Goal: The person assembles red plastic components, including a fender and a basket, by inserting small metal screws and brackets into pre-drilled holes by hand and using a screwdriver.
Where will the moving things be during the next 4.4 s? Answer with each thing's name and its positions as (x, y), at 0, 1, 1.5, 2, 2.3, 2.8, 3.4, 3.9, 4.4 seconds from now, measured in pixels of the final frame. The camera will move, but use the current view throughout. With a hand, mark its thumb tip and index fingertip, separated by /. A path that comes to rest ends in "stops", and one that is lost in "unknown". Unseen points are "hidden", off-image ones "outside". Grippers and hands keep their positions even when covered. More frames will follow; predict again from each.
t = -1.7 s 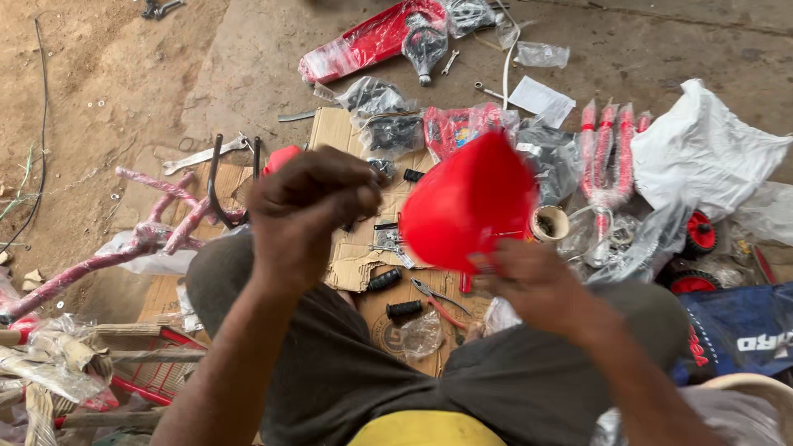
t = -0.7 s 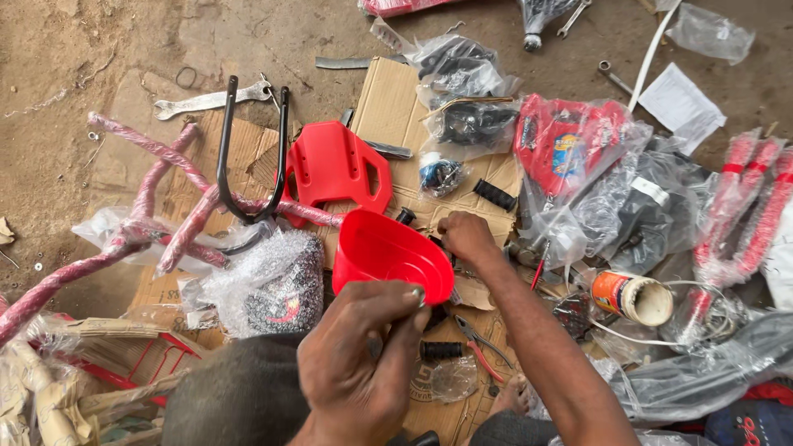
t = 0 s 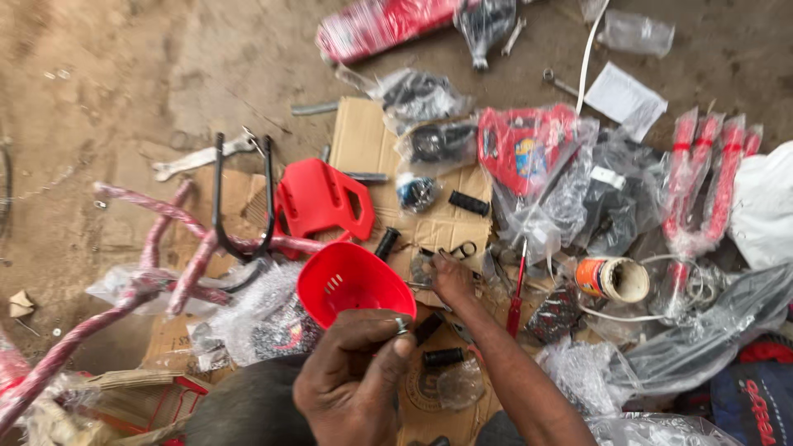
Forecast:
small silver screw: (403, 327) (454, 321) (471, 319) (465, 296) (461, 290) (433, 313) (473, 356) (471, 346) (425, 336)
left hand: (406, 334)/(393, 325) (469, 348)/(468, 341) (469, 322)/(467, 315) (446, 294)/(448, 292) (430, 303)/(430, 299) (428, 317)/(427, 310) (470, 374)/(474, 367) (459, 350)/(457, 349) (413, 331)/(427, 337)
right hand: (431, 264)/(428, 254) (504, 330)/(499, 315) (482, 342)/(473, 325) (469, 334)/(471, 317) (465, 296)/(467, 290) (429, 341)/(430, 329) (489, 351)/(477, 336) (490, 349)/(474, 331) (432, 347)/(434, 334)

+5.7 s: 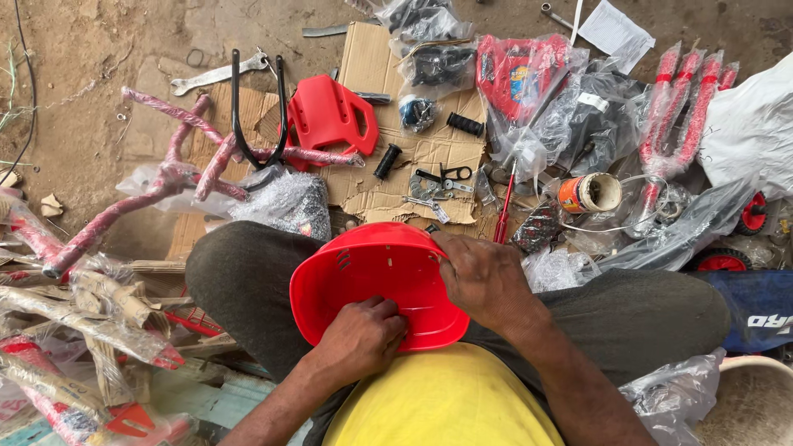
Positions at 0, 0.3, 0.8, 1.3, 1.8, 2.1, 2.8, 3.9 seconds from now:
red plastic basket: (378, 285) (380, 288) (399, 160) (378, 147) (405, 134) (415, 146) (428, 148) (436, 172)
black bracket with ring: (455, 173) (455, 173) hidden hidden hidden hidden hidden (460, 199)
small silver screw: hidden hidden hidden (354, 136) (399, 142) (393, 149) (415, 158) (449, 182)
left hand: (399, 338)/(399, 331) (410, 354)/(403, 339) (367, 198)/(376, 191) (317, 127)/(356, 148) (369, 131)/(402, 152) (362, 136)/(397, 157) (386, 137)/(425, 151) (454, 193)/(452, 180)
right hand: (446, 258)/(439, 233) (446, 259)/(439, 234) (510, 163)/(504, 167) (474, 185)/(479, 182) (456, 178)/(461, 179) (457, 178)/(464, 180) (472, 189)/(475, 193) (489, 181)/(496, 170)

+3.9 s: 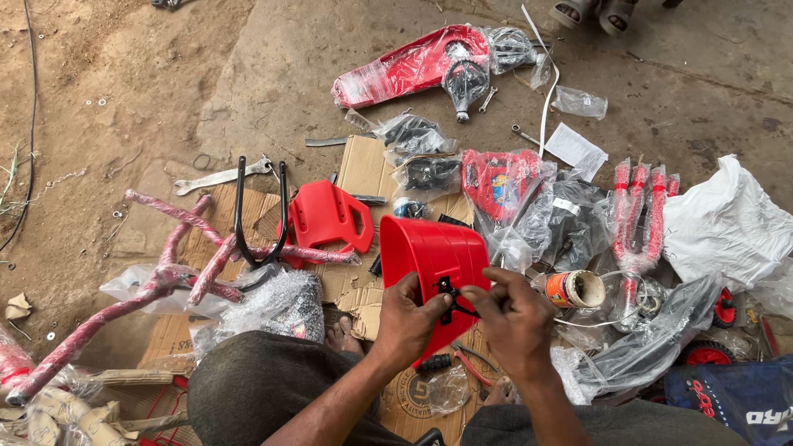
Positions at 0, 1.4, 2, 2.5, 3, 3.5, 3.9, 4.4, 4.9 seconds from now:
red plastic basket: (434, 275) (493, 372) (498, 365) (497, 379) (491, 381) (490, 374) (451, 345) (382, 213) (412, 225)
black bracket with ring: (456, 301) (503, 410) (505, 403) (504, 404) (507, 408) (509, 410) (448, 386) (395, 235) (429, 253)
small silver screw: (446, 285) hidden (488, 370) (488, 372) (488, 375) (492, 375) (435, 355) (373, 212) (407, 229)
left hand: (451, 297)/(449, 283) (485, 396)/(490, 391) (484, 389)/(489, 386) (488, 390)/(497, 383) (489, 394)/(495, 387) (490, 394)/(495, 388) (432, 374)/(439, 366) (371, 233)/(374, 223) (404, 249)/(409, 244)
right hand: (483, 287)/(488, 276) (496, 380)/(490, 373) (518, 346)/(510, 336) (496, 375)/(487, 361) (491, 380)/(494, 369) (503, 367)/(505, 361) (554, 274)/(556, 270) (436, 305)/(436, 293) (402, 294)/(404, 276)

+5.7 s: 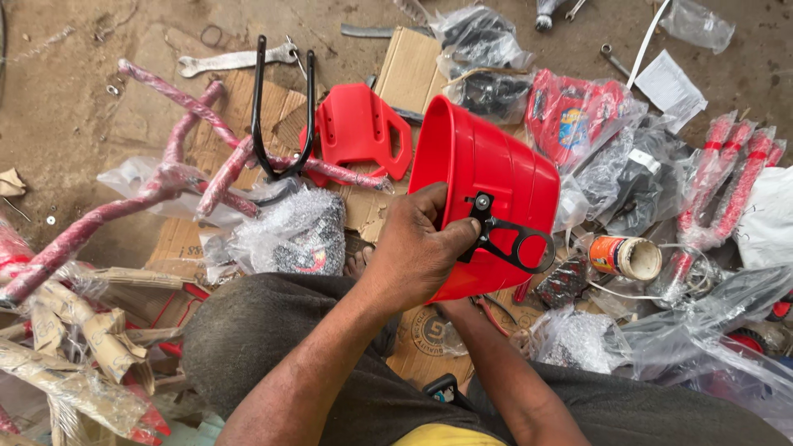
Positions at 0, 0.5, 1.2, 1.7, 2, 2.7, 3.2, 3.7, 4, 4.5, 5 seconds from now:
red plastic basket: (486, 196) (490, 193) (498, 203) (474, 212) (476, 216) (474, 206) (475, 206) (473, 207) (474, 211) (471, 204) (470, 205)
black bracket with ring: (508, 238) (517, 237) (519, 243) (527, 260) (534, 257) (539, 255) (541, 255) hidden hidden hidden hidden
small silver screw: (483, 201) (489, 198) (494, 205) (506, 229) (519, 237) hidden hidden hidden hidden hidden hidden
left hand: (477, 224)/(480, 217) (481, 224)/(486, 216) (484, 228)/(488, 223) (495, 246)/(484, 249) (514, 246)/(501, 249) (515, 249)/(507, 246) (515, 250)/(515, 244) (516, 249)/(510, 246) stops
right hand: (456, 231)/(457, 227) (404, 266)/(417, 238) (416, 254)/(426, 232) (608, 247)/(617, 248) (525, 242)/(530, 239) (533, 247)/(537, 240) (531, 243)/(532, 230) (531, 247)/(534, 233) (531, 250)/(534, 238) (532, 242)/(533, 231) (528, 238)/(537, 234)

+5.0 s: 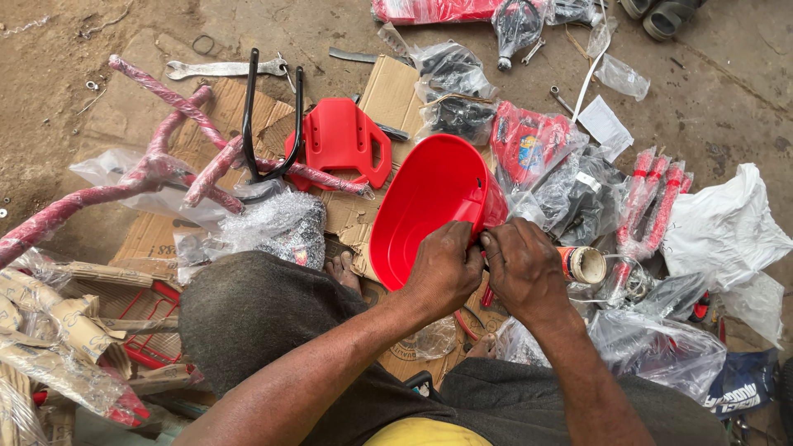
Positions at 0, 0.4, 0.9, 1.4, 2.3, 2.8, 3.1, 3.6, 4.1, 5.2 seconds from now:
red plastic basket: (437, 208) (439, 204) (432, 210) (430, 207) (434, 212) (439, 211) (453, 211) (466, 230) (479, 243) (438, 304)
black bracket with ring: hidden hidden hidden hidden (486, 249) (489, 256) (491, 260) (495, 268) (475, 279) (453, 327)
small silver screw: hidden hidden hidden hidden hidden hidden hidden hidden (458, 258) (431, 310)
left hand: (475, 247)/(470, 247) (477, 244)/(471, 243) (475, 247)/(473, 243) (474, 247)/(472, 244) (472, 249)/(471, 246) (473, 250)/(472, 248) (477, 252)/(475, 247) (469, 232)/(475, 244) (446, 218)/(466, 228) (418, 257)/(412, 292)
right hand: (486, 239)/(494, 236) (491, 241)/(492, 228) (485, 250)/(483, 238) (486, 241)/(491, 234) (506, 249)/(496, 239) (484, 240)/(495, 240) (490, 243)/(500, 247) (487, 271)/(483, 262) (475, 275)/(468, 275) (449, 328)/(453, 314)

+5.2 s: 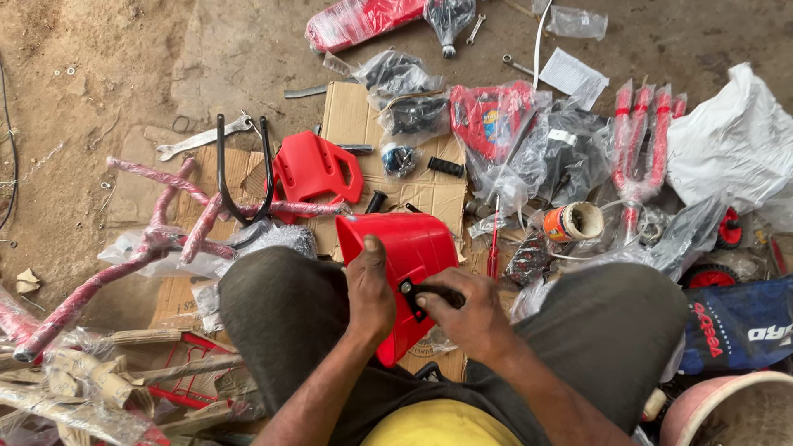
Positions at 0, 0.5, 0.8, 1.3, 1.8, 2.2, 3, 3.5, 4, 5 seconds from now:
red plastic basket: (399, 279) (378, 264) (381, 253) (327, 222) (379, 193) (357, 195) (329, 248) (377, 228) stops
black bracket with ring: (428, 297) (395, 307) (407, 284) (348, 210) (399, 212) (382, 211) (359, 212) hidden hidden hidden
flat black metal strip: hidden (434, 224) (434, 224) (434, 224) (434, 224) (434, 224) (431, 227) (427, 216) (441, 208) (441, 208)
small silver screw: (405, 287) (375, 298) hidden hidden hidden hidden hidden hidden hidden hidden
left hand: (372, 242)/(389, 277) (336, 255)/(375, 257) (376, 260)/(379, 259) (320, 205)/(322, 223) (365, 208)/(371, 211) (346, 220)/(348, 215) (341, 210)/(336, 236) (420, 244)/(417, 229) (444, 296)/(443, 297) (435, 287)/(438, 302)
right hand: (422, 299)/(423, 285) (391, 307)/(392, 299) (396, 277)/(395, 265) (444, 225)/(446, 222) (384, 220)/(386, 211) (371, 228)/(380, 221) (446, 240)/(441, 237) (447, 247)/(441, 241) (450, 287)/(444, 283) (442, 288)/(437, 289)

